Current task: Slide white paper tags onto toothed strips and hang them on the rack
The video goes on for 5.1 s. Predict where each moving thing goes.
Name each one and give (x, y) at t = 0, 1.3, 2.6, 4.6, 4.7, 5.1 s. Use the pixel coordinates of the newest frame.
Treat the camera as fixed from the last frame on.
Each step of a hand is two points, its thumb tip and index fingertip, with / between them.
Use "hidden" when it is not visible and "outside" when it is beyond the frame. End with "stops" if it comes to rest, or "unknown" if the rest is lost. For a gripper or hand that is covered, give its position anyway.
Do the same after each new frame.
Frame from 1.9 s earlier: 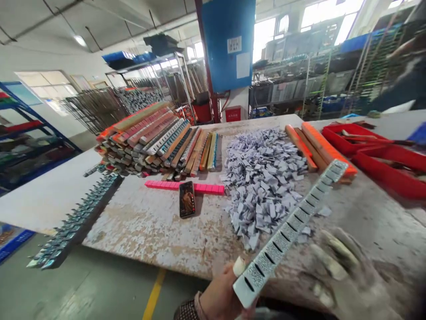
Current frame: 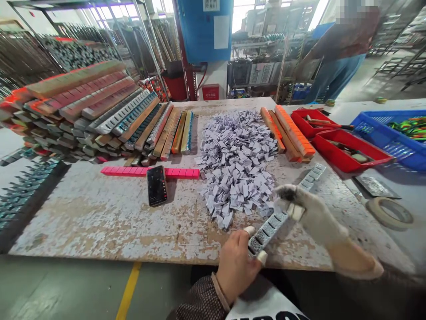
light grey slotted strip: (290, 209) (288, 209) (286, 200) (292, 203) stops
white paper tag: hidden (265, 263) (250, 254) hidden hidden hidden
white paper tag: hidden hidden hidden (291, 298) (274, 271) (275, 272)
left hand: (257, 257)/(253, 234) (264, 264)/(245, 281) (254, 269)/(251, 256) (297, 319)/outside (281, 282)/(258, 290) (268, 274)/(261, 280)
right hand: (277, 199)/(274, 192) (270, 268)/(264, 254) (260, 250)/(252, 250) unknown

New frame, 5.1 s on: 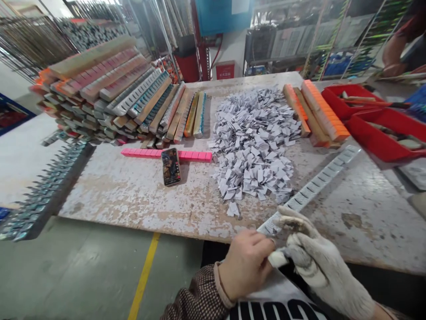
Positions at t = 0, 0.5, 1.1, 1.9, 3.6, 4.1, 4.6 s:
white paper tag: (233, 210) (234, 207) (234, 208) (224, 207) (298, 262) (287, 243) hidden
left hand: (278, 254)/(270, 259) (228, 211)/(233, 201) (230, 215)/(232, 209) (224, 210)/(226, 204) (303, 276)/(272, 277) (282, 252)/(271, 246) (264, 240)/(261, 224)
right hand: (293, 237)/(282, 230) (284, 218)/(281, 220) (280, 215)/(277, 219) (279, 215)/(278, 220) unknown

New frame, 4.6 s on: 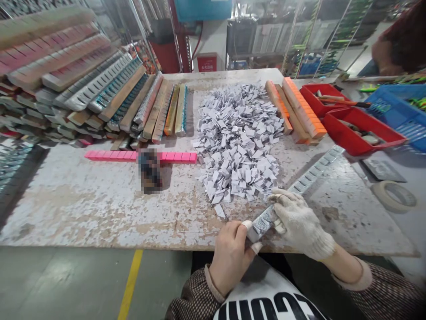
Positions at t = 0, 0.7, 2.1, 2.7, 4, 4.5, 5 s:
light grey slotted strip: (296, 189) (286, 198) (292, 195) (286, 196) (305, 205) stops
white paper tag: hidden hidden hidden hidden (275, 241) (291, 268) (320, 300)
left hand: (255, 244)/(252, 228) (217, 196)/(220, 195) (287, 268)/(268, 282) (219, 205)/(218, 197) (277, 260)/(271, 228) (296, 273)/(272, 285) outside
right hand: (275, 212)/(271, 211) (265, 229)/(272, 228) (285, 246)/(277, 247) (273, 218)/(270, 221) (297, 221)/(278, 212) (308, 245)/(294, 226) (311, 268)/(292, 256)

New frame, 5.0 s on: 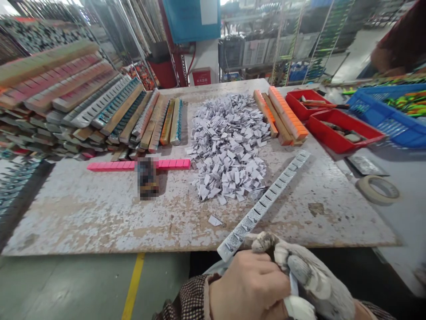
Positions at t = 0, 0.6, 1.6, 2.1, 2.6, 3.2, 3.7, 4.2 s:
light grey slotted strip: (268, 199) (268, 199) (256, 199) (258, 203) (264, 201) (266, 196) stops
white paper tag: (294, 284) (270, 253) hidden hidden hidden hidden hidden hidden
white paper tag: (214, 221) (214, 221) (214, 221) (214, 221) (227, 223) (248, 227) (270, 262) hidden
left hand: (306, 308)/(270, 305) (268, 252)/(257, 268) (237, 249)/(234, 238) (241, 254)/(234, 236) (211, 225)/(211, 225) (252, 235)/(244, 226) (279, 272)/(250, 280) (261, 256)/(252, 266)
right hand: (287, 256)/(275, 249) (281, 229)/(268, 211) (267, 202)/(263, 200) (264, 204)/(266, 206) (286, 205)/(279, 205) (259, 216)/(253, 217) unknown

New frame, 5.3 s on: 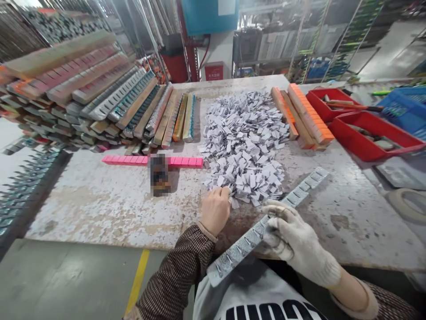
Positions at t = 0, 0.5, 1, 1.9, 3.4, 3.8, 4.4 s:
light grey slotted strip: (270, 222) (275, 220) (269, 222) (267, 225) (251, 246) (256, 238) (262, 233)
white paper tag: hidden (260, 236) (274, 253) hidden hidden hidden hidden
white paper tag: hidden hidden hidden hidden (254, 225) (274, 260) (263, 245)
left hand: (227, 199)/(230, 195) (258, 238)/(249, 239) (275, 259)/(256, 271) (262, 267)/(249, 240) (254, 231)/(243, 232) (286, 278)/(247, 274) (265, 257)/(248, 254)
right hand: (267, 231)/(270, 232) (269, 221)/(261, 229) (282, 245)/(273, 235) (274, 216)/(271, 217) (259, 226)/(261, 225) (279, 238)/(270, 243) (279, 225)/(267, 211)

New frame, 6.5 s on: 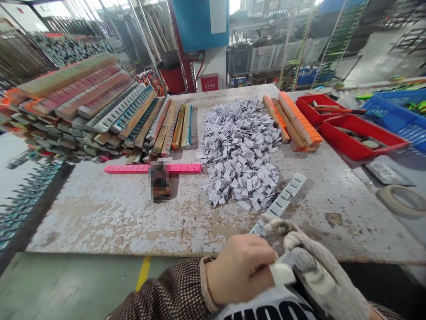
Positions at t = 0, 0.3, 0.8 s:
light grey slotted strip: (258, 230) (258, 230) (253, 241)
white paper tag: (285, 260) (275, 252) hidden
left hand: (293, 274)/(261, 277) (279, 257)/(264, 268) (242, 208)/(246, 207)

